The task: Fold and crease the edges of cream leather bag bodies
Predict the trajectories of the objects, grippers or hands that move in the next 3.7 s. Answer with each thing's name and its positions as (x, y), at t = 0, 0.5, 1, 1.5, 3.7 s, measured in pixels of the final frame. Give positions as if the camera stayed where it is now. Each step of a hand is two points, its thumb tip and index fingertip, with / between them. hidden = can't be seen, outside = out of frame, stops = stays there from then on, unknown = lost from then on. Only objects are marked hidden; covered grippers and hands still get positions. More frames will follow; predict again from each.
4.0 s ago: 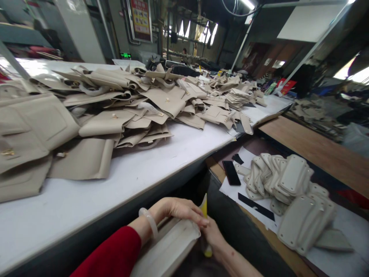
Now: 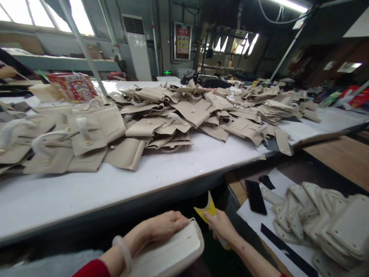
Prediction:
cream leather bag body: (167, 252) (167, 251) (167, 250) (161, 260) (130, 270)
yellow notched creasing tool: (209, 212) (205, 216) (204, 222) (204, 233) (105, 256)
left hand: (191, 221)/(186, 235) (188, 221)/(190, 201) (187, 221)/(196, 209) (188, 223)/(196, 217) (94, 257)/(105, 249)
right hand: (202, 210)/(203, 219) (196, 201)/(206, 208) (189, 208)/(199, 210) (191, 212)/(200, 217) outside/(100, 253)

